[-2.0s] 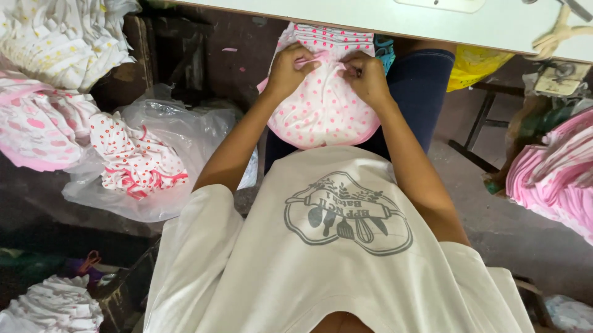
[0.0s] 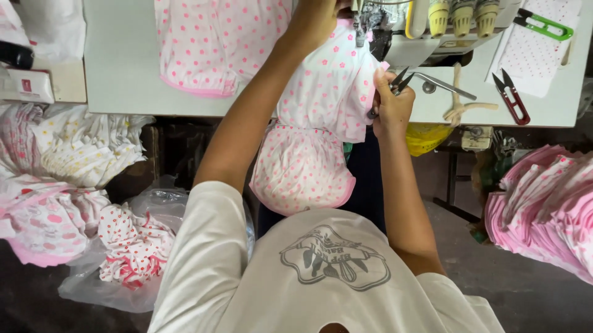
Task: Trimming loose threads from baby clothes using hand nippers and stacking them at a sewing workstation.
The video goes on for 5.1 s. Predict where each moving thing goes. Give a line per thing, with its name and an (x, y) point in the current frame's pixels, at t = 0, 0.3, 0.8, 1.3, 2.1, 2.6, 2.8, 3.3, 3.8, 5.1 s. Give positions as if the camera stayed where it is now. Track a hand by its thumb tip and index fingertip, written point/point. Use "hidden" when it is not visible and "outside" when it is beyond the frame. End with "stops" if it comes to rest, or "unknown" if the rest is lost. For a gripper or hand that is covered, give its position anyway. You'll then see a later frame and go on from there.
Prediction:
white baby shorts with pink dots and trim: (329, 83) (331, 84) (340, 85) (309, 39) (312, 35) (319, 67) (331, 77) (314, 92) (311, 94) (241, 86)
black thread nippers: (397, 85) (396, 87) (397, 85) (386, 91) (396, 92) (371, 87) (377, 90) (362, 100) (348, 110) (288, 97)
right hand: (377, 71)/(376, 84) (374, 71)/(373, 80) (378, 70)/(381, 81) (359, 79)/(359, 94) (375, 73)/(378, 96) (348, 75)/(352, 85) (349, 81)/(355, 87) (337, 72)/(336, 67) (332, 108)/(338, 95) (278, 98)/(271, 95)

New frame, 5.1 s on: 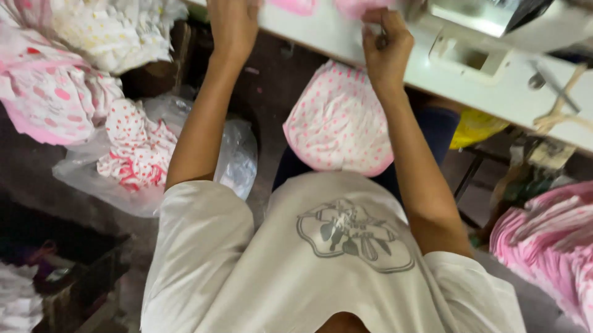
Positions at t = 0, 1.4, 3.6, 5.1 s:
white baby shorts with pink dots and trim: (320, 6) hidden outside outside
white baby shorts with pink dots and trim: (338, 120) (343, 128) (431, 39) outside
black thread nippers: (382, 39) (378, 117) (516, 75) (505, 69)
left hand: (257, 27)/(256, 36) (344, 115)/(339, 106) outside (433, 65)/(483, 23)
right hand: (368, 36)/(363, 28) (359, 124)/(366, 120) (493, 52)/(493, 54) (475, 48)/(479, 69)

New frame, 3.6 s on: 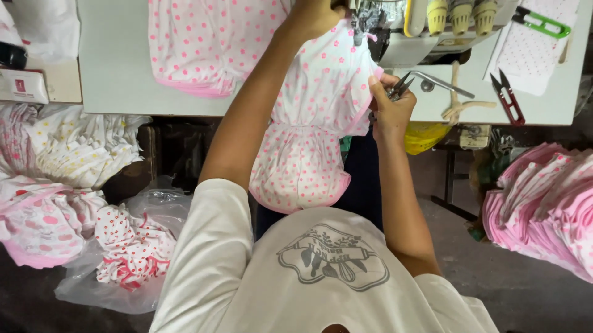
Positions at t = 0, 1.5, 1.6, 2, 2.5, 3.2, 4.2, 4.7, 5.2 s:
white baby shorts with pink dots and trim: (329, 81) (308, 44) (325, 45) (314, 43) (300, 41) (326, 82) (313, 91) (258, 153) (195, 58)
black thread nippers: (398, 88) (383, 88) (384, 92) (380, 76) (412, 94) (392, 88) (354, 58) (362, 107) (272, 54)
left hand: (341, 10)/(336, 9) (336, 101)/(350, 63) (323, 84)/(345, 75) (281, 75)/(319, 35) (290, 36)/(301, 28) (356, 55)/(349, 30) (307, 50)/(303, 46) (258, 146)/(260, 131) (123, 75)/(125, 57)
right hand: (373, 78)/(375, 79) (353, 81)/(364, 94) (354, 82)/(366, 98) (351, 63)/(361, 84) (393, 82)/(380, 94) (373, 74)/(374, 83) (350, 62)/(348, 48) (343, 119)/(340, 107) (260, 50)/(245, 37)

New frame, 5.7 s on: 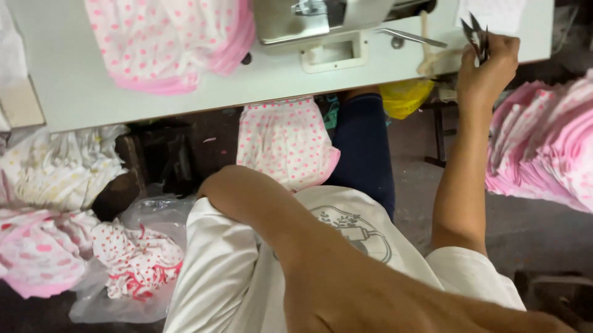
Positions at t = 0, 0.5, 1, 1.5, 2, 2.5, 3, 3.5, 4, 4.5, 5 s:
white baby shorts with pink dots and trim: (285, 143) (285, 143) (285, 143) (285, 143) (283, 153) (290, 156) (285, 157) (284, 156) (282, 108) (282, 73) (300, 59)
black thread nippers: (474, 39) (469, 44) (500, 36) (395, 122) (319, 184) (317, 127) (309, 140) (313, 127) (355, 77) (364, 58) (367, 53)
left hand: (382, 228)/(437, 234) (414, 164)/(465, 191) (444, 237)/(514, 285) (352, 217)/(390, 223) (274, 200)/(274, 195) (268, 136)/(268, 135) (274, 133)/(264, 136) (271, 134)/(267, 132) (264, 96)/(255, 95) (304, 39)/(309, 25) (293, 23)/outside
right hand: (476, 50)/(478, 40) (468, 59)/(478, 45) (503, 55)/(505, 45) (485, 33)/(494, 27) (315, 191)/(307, 182) (308, 131)/(309, 128) (299, 144)/(300, 143) (299, 131)/(299, 128) (317, 87)/(328, 88) (334, 61)/(337, 62) (337, 49)/(341, 48)

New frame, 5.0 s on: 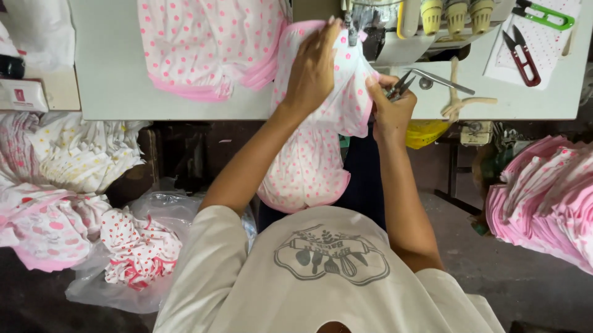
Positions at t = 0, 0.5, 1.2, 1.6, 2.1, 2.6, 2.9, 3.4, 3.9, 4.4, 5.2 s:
white baby shorts with pink dots and trim: (332, 83) (319, 90) (320, 89) (324, 76) (301, 63) (316, 39) (308, 31) (311, 80) (313, 78) (302, 88) (310, 109)
black thread nippers: (398, 89) (396, 79) (395, 78) (395, 77) (381, 78) (378, 71) (385, 85) (384, 85) (384, 85) (316, 52) (348, 60)
right hand: (370, 80)/(374, 80) (367, 71)/(372, 70) (369, 68)/(372, 71) (371, 67)/(369, 73) (357, 72)/(359, 78) (349, 60)/(360, 83) (361, 69)/(367, 88) (368, 65)/(345, 79) (359, 79)/(366, 85) (319, 53)/(319, 51) (337, 64)/(332, 60)

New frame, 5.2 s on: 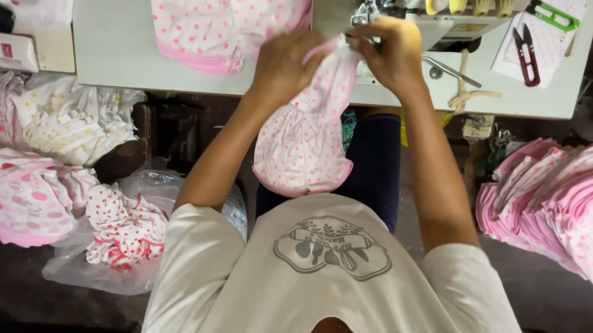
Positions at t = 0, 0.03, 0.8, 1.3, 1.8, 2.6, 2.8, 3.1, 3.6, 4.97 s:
white baby shorts with pink dots and trim: (329, 81) (329, 85) (225, 53) hidden hidden hidden hidden hidden (223, 34) (223, 34)
white baby shorts with pink dots and trim: (301, 155) (301, 155) (301, 155) (295, 154) (296, 159) (299, 157) (300, 156) (300, 156) (321, 107) (338, 64)
black thread nippers: (366, 39) (366, 49) (292, 33) (331, 186) (327, 131) (320, 124) (313, 124) (321, 124) (387, 92) (409, 63)
right hand: (354, 42)/(350, 38) (352, 45)/(351, 39) (281, 25)/(294, 44) (321, 191)/(318, 180) (314, 136)/(314, 135) (306, 133)/(321, 131) (305, 135)/(312, 130) (308, 137)/(309, 132) (354, 91)/(363, 96) (383, 50)/(385, 52)

